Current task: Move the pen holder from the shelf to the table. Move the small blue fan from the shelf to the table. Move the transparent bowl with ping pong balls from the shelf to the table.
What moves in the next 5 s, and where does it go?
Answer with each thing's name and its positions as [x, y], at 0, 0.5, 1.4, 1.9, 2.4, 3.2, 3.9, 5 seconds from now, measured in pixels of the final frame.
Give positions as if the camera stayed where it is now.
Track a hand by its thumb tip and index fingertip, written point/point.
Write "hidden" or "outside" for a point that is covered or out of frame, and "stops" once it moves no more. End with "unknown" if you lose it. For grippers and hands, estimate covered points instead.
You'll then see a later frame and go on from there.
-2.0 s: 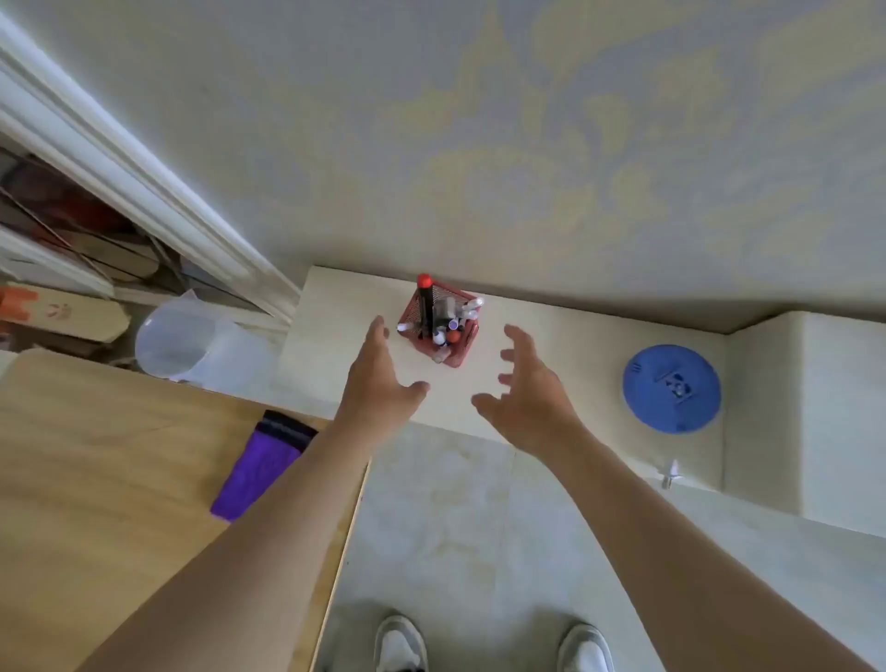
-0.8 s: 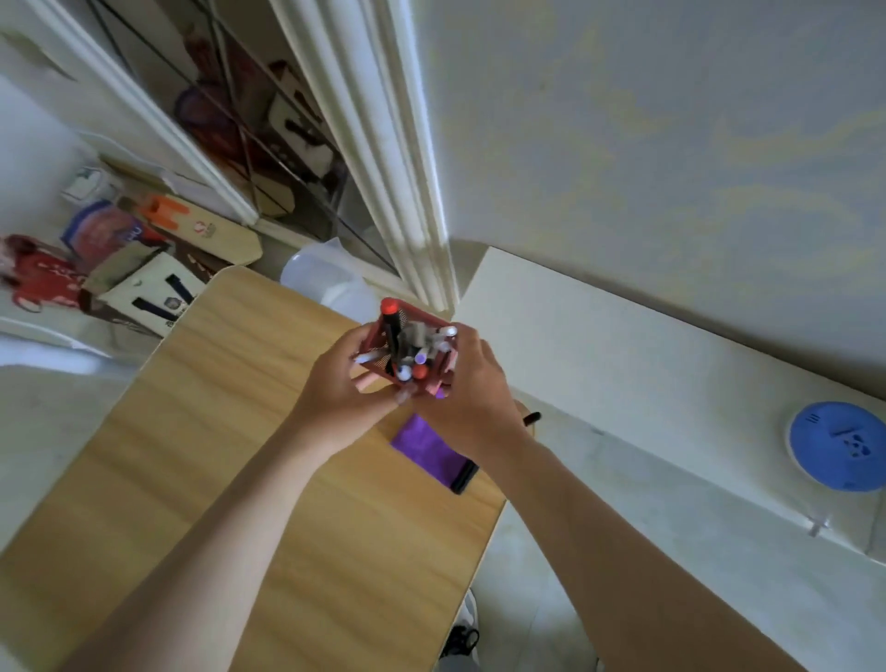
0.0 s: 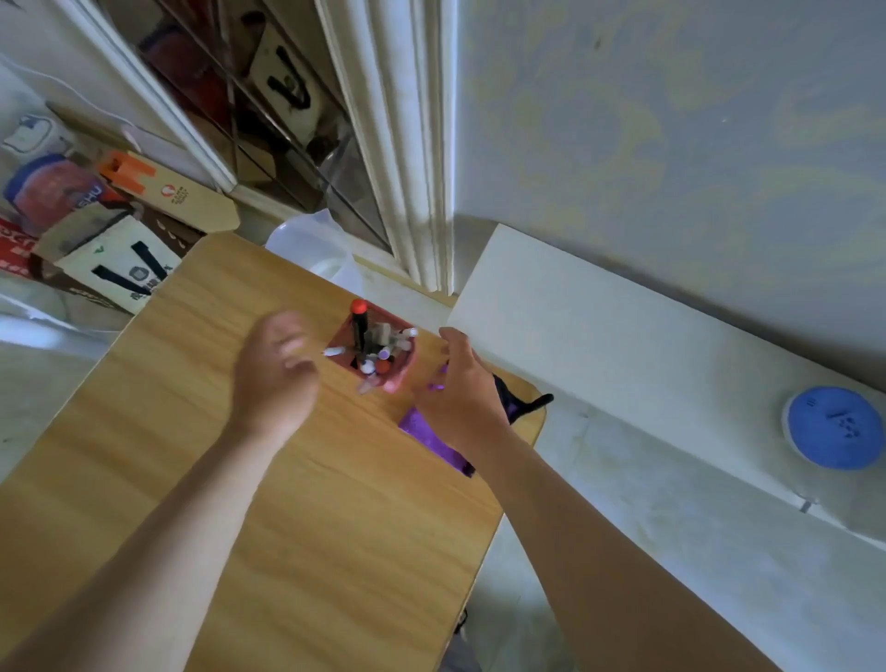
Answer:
small round blue fan: [833, 427] [833, 427] [824, 426] [785, 411] [502, 441] [339, 426] [349, 424] [349, 424]
left hand: [300, 369]/[301, 316] [708, 366]/[733, 342] [815, 431]/[815, 434] [760, 411]/[772, 399] [462, 449]/[473, 431] [299, 427]/[301, 411] [354, 475]/[366, 465] unknown
right hand: [420, 378]/[438, 326] [768, 403]/[768, 372] [883, 454]/[847, 424] [858, 434]/[846, 409] [558, 448]/[538, 430] [384, 460]/[357, 430] [554, 550]/[538, 509] unknown

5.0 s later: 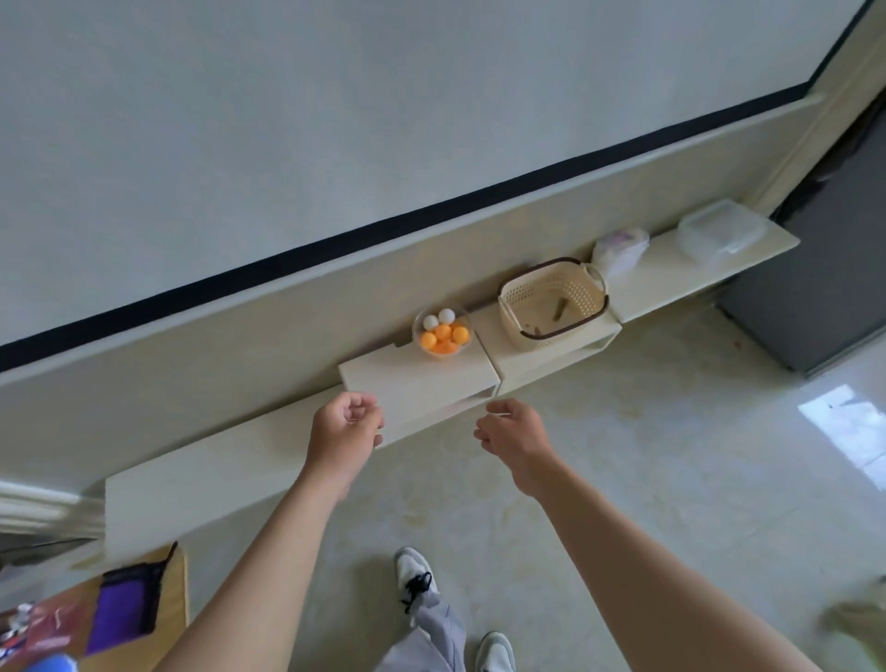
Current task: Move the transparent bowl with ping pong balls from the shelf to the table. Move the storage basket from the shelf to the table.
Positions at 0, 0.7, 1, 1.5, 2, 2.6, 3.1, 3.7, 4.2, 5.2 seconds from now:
transparent bowl of ping pong balls: [443, 333] [443, 333] [442, 339] [444, 333] [385, 349] [193, 535] outside outside stops
left hand: [379, 411]/[378, 405] [410, 345]/[406, 342] [429, 338]/[411, 335] [428, 338]/[422, 325] [365, 366]/[357, 345] [140, 578]/[139, 555] outside outside [40, 639]/[41, 625] [473, 370]/[476, 363]
right hand: [485, 422]/[484, 412] [480, 349]/[482, 346] [471, 337]/[477, 330] [472, 337]/[465, 324] [418, 345]/[401, 339] [233, 518]/[219, 515] outside/[141, 647] outside/[151, 646] [206, 594]/[211, 574] [615, 402]/[614, 393]

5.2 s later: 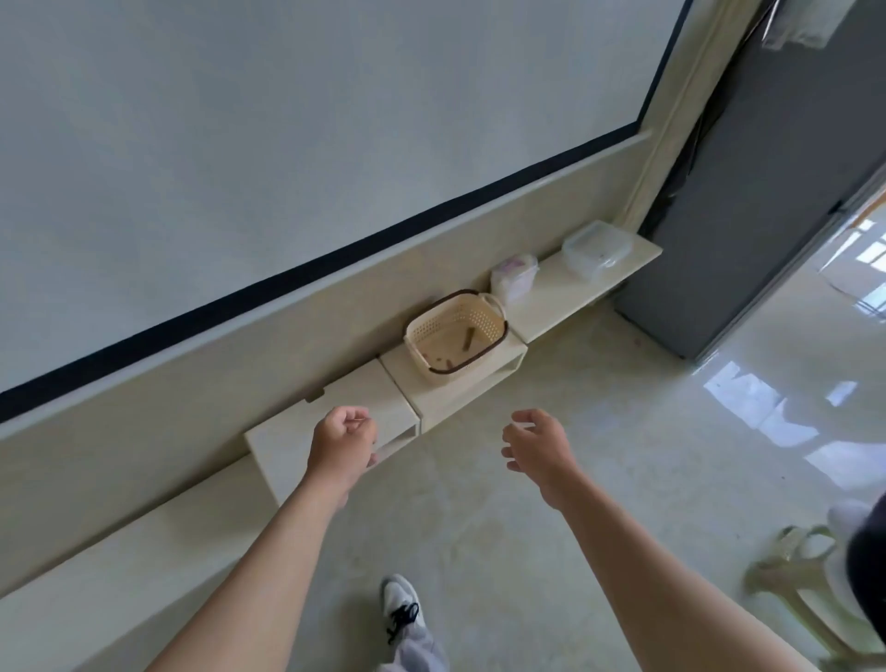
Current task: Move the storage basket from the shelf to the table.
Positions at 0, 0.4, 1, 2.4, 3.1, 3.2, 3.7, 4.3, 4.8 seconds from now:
beige basket with brown rim: [455, 335] [455, 335] [456, 338] [340, 402] outside outside outside outside outside
left hand: [367, 425]/[370, 416] [385, 351]/[385, 350] [431, 346]/[421, 345] [270, 447]/[267, 447] outside outside outside outside outside
right hand: [508, 431]/[509, 421] [507, 357]/[510, 355] [512, 325]/[518, 321] [415, 394]/[415, 381] [303, 620]/[301, 596] [302, 665]/[302, 637] outside outside outside

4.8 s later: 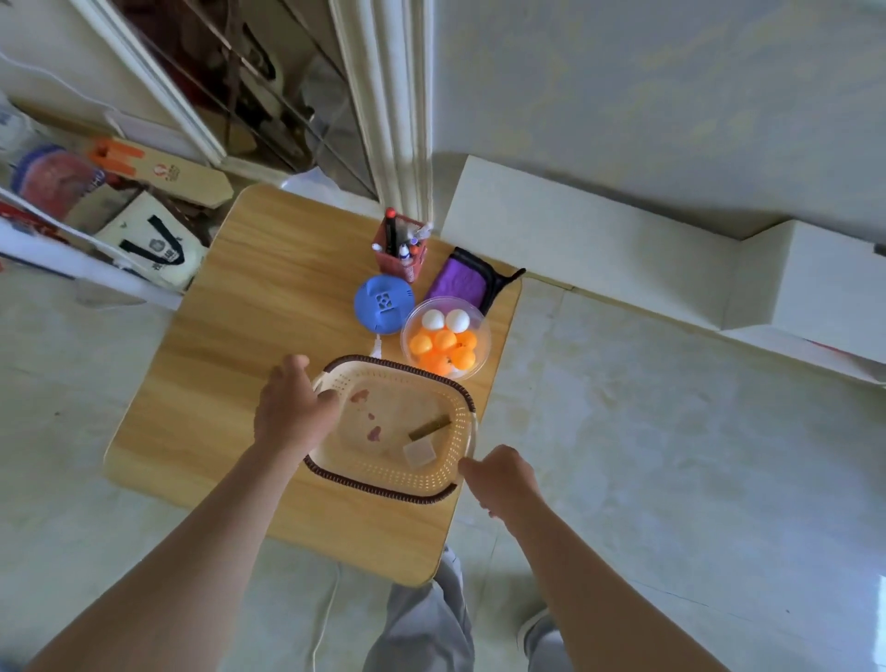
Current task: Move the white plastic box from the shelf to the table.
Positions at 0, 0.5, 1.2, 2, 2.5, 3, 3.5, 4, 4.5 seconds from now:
left hand: [326, 395]/[304, 362] [778, 408]/[756, 376] outside outside outside outside outside outside outside
right hand: [466, 467]/[475, 479] outside/[872, 555] outside outside outside outside outside outside outside

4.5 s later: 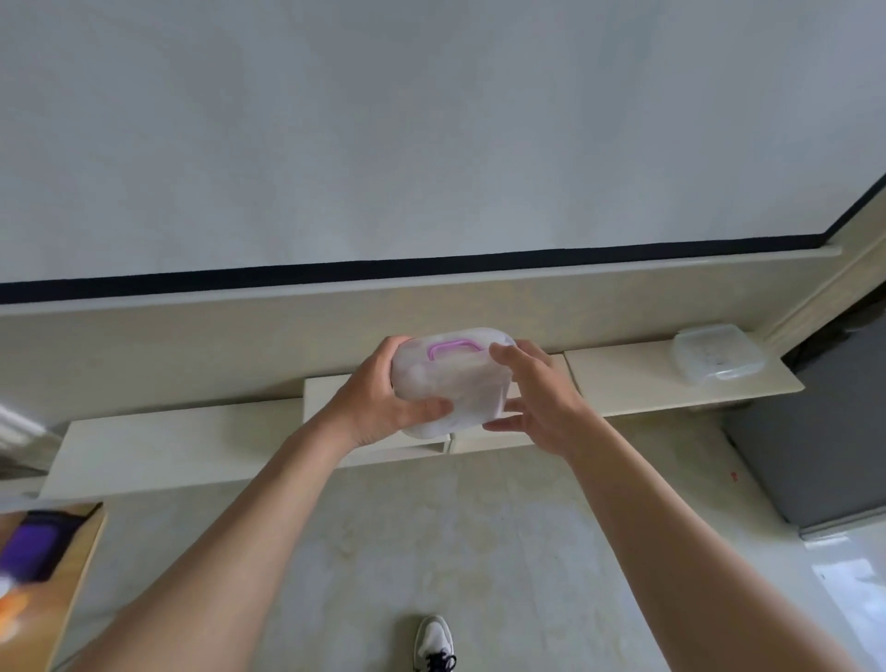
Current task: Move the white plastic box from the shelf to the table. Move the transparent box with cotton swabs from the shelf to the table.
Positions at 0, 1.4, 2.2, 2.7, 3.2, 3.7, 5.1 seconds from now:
white plastic box with pink handle: [453, 378] outside outside outside stops
left hand: [456, 403]/[425, 344] outside outside outside outside [102, 596]/[144, 509] [678, 369]/[660, 364]
right hand: [492, 350]/[486, 353] outside outside outside outside [239, 630]/[249, 593] [748, 445]/[749, 435]

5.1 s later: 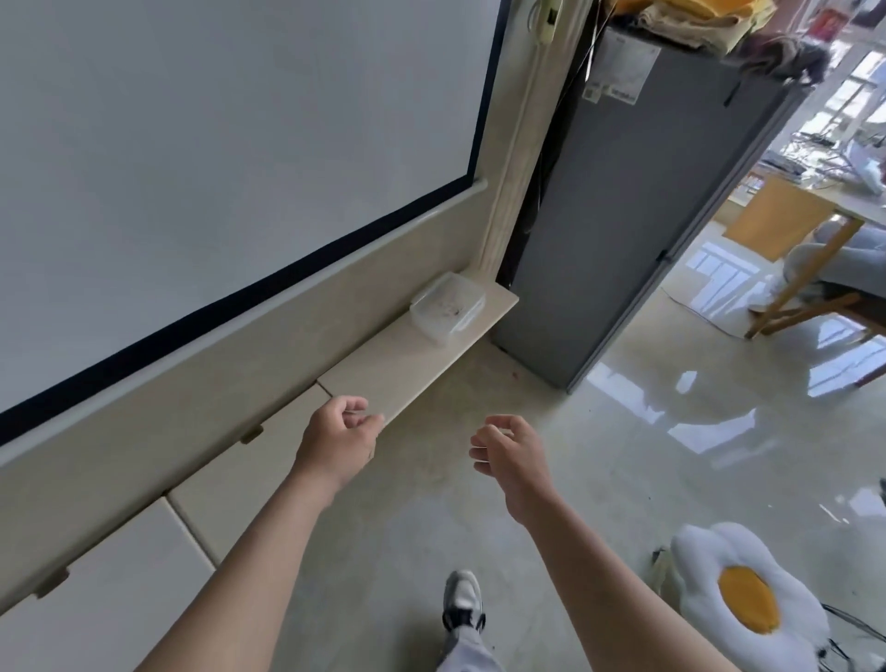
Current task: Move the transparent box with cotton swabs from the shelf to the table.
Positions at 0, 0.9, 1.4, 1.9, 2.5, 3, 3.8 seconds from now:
transparent box of cotton swabs: [447, 306] [447, 306] [446, 315] [418, 307] [255, 422] outside hidden
left hand: [384, 415]/[372, 408] [430, 322]/[418, 340] [425, 332]/[420, 339] [395, 327]/[383, 319] [159, 492]/[175, 451] outside unknown
right hand: [484, 438]/[481, 426] [476, 298]/[489, 291] [474, 307]/[480, 306] [463, 314]/[470, 308] [334, 382]/[320, 370] [222, 654]/[216, 609] unknown

